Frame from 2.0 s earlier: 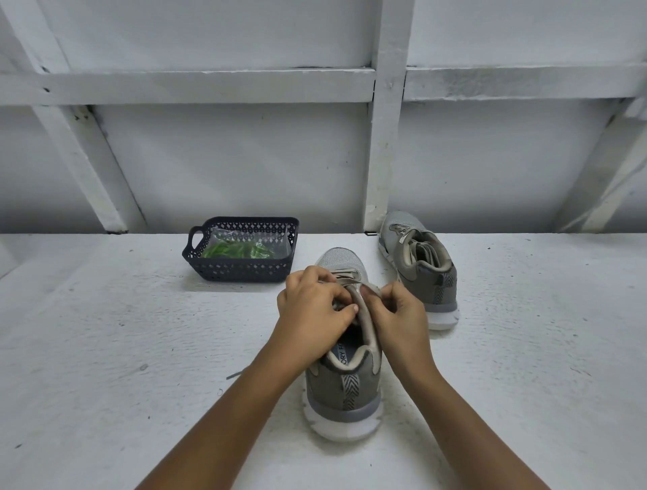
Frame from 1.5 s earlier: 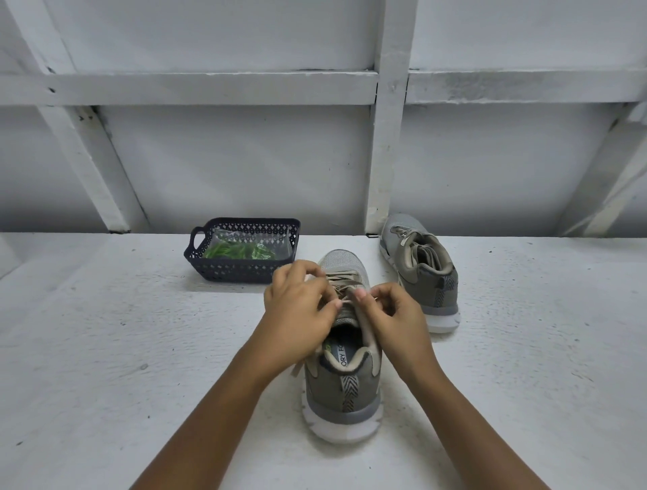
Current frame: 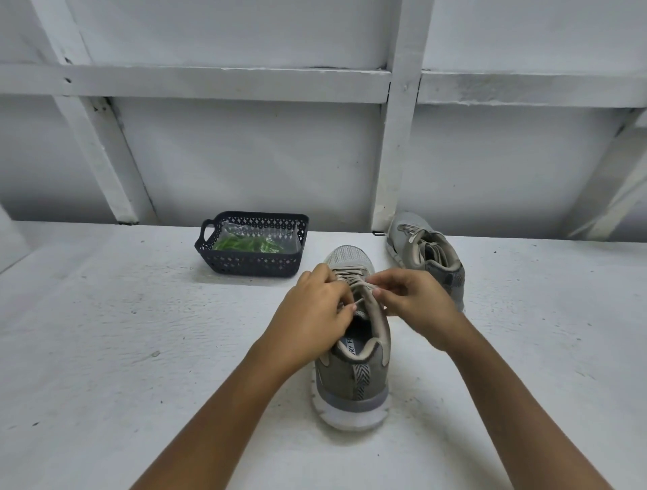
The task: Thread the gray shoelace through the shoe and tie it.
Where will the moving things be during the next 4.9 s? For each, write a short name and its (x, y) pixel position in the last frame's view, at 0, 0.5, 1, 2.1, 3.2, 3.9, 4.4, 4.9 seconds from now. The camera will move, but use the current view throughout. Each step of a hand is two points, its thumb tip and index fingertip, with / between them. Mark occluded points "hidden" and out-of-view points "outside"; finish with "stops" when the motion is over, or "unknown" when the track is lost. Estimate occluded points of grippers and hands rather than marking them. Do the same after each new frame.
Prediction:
gray shoelace: (353, 283) (352, 282) (355, 284) (344, 289) (342, 283) (337, 285) stops
left hand: (359, 296)/(354, 295) (359, 297)/(353, 299) (367, 307)/(364, 313) (314, 270)/(314, 275) (309, 299)/(325, 298) (311, 282)/(311, 277) (327, 288)/(329, 291) (330, 287)/(334, 295)
right hand: (369, 291)/(362, 286) (371, 281)/(365, 274) (364, 298)/(368, 280) (365, 296)/(370, 280) (342, 222)/(338, 235) (345, 299)/(341, 298) (341, 299)/(336, 294) (338, 302)/(333, 297)

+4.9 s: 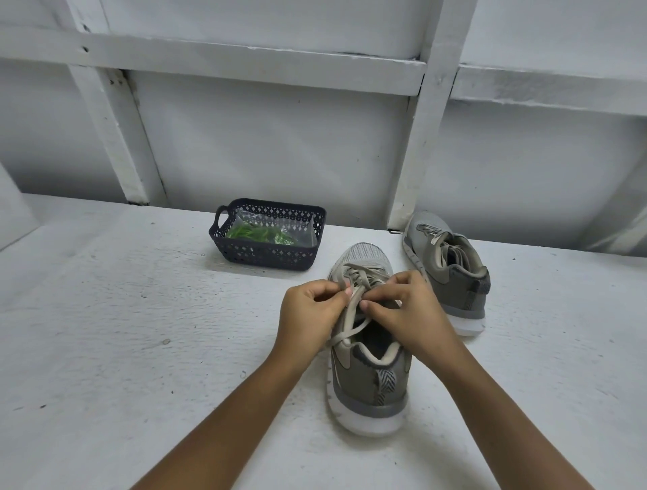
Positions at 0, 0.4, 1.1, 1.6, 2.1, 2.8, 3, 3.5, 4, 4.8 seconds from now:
gray shoelace: (359, 287) (361, 289) (368, 297) (364, 293) (368, 294) (381, 297) (378, 293) (370, 285) stops
left hand: (352, 286)/(356, 295) (358, 299)/(357, 286) (349, 295)/(335, 255) (350, 297)/(353, 265) (350, 294)/(360, 273) (379, 301)/(376, 308) (382, 301)/(381, 306) (363, 294)/(368, 290) (352, 289)/(359, 289) (353, 295)/(358, 294)
right hand: (358, 302)/(354, 296) (357, 302)/(354, 293) (447, 265)/(457, 276) (359, 309)/(360, 295) (373, 326)/(375, 331) (395, 309)/(392, 312) (377, 311)/(369, 313) (382, 292)/(374, 287) (369, 289)/(369, 285) (371, 290)/(366, 279)

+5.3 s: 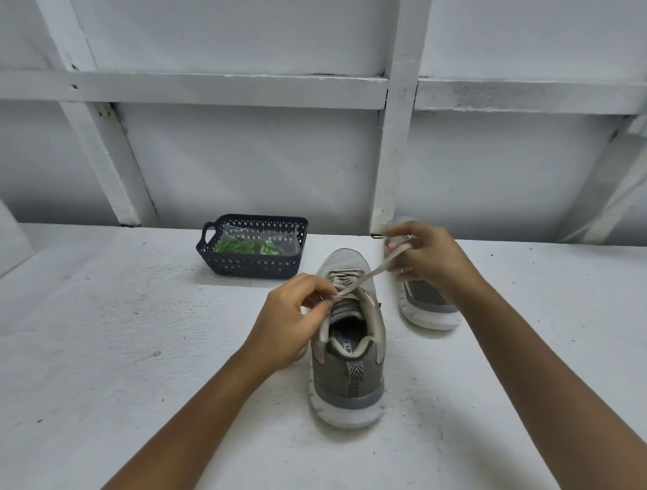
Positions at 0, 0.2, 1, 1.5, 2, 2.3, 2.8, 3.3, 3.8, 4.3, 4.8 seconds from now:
left hand: (329, 299)/(337, 295) (329, 298)/(341, 292) (311, 294)/(311, 310) (328, 258)/(346, 261) (340, 287)/(332, 270) (348, 283)/(356, 271) (345, 290)/(353, 275) (340, 279)/(351, 299) (291, 284)/(301, 297) (339, 293)/(345, 293) (338, 320)/(331, 311)
right hand: (394, 248)/(384, 237) (382, 310)/(370, 268) (379, 288)/(385, 302) (371, 260)/(361, 265) (353, 282)/(351, 275) (350, 278)/(344, 280) (352, 265)/(355, 282) (337, 294)/(349, 297) (384, 300)/(385, 305) (368, 294)/(368, 291) (356, 315)/(353, 327)

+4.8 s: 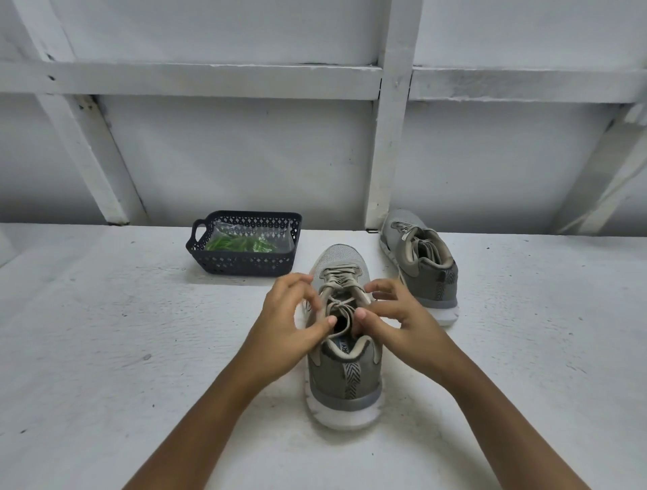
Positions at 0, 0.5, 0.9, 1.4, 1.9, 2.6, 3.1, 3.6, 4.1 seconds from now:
gray sneaker: (344, 339) (351, 294) (356, 268) (357, 265) (360, 263) (361, 263) (347, 267) stops
gray shoelace: (342, 296) (355, 238) stops
left hand: (334, 318)/(326, 310) (334, 274)/(349, 255) (345, 241)/(354, 235) (382, 282)/(334, 247) (389, 285)/(338, 247) (390, 287)/(341, 246) (240, 211)/(217, 197) (196, 246)/(203, 252) (196, 242)/(201, 250)
right hand: (352, 313)/(349, 326) (366, 257)/(363, 246) (371, 240)/(372, 231) (408, 262)/(437, 238) (399, 280)/(441, 255) (394, 286)/(440, 258) (320, 215)/(352, 177) (275, 274)/(288, 245) (276, 273)/(288, 242)

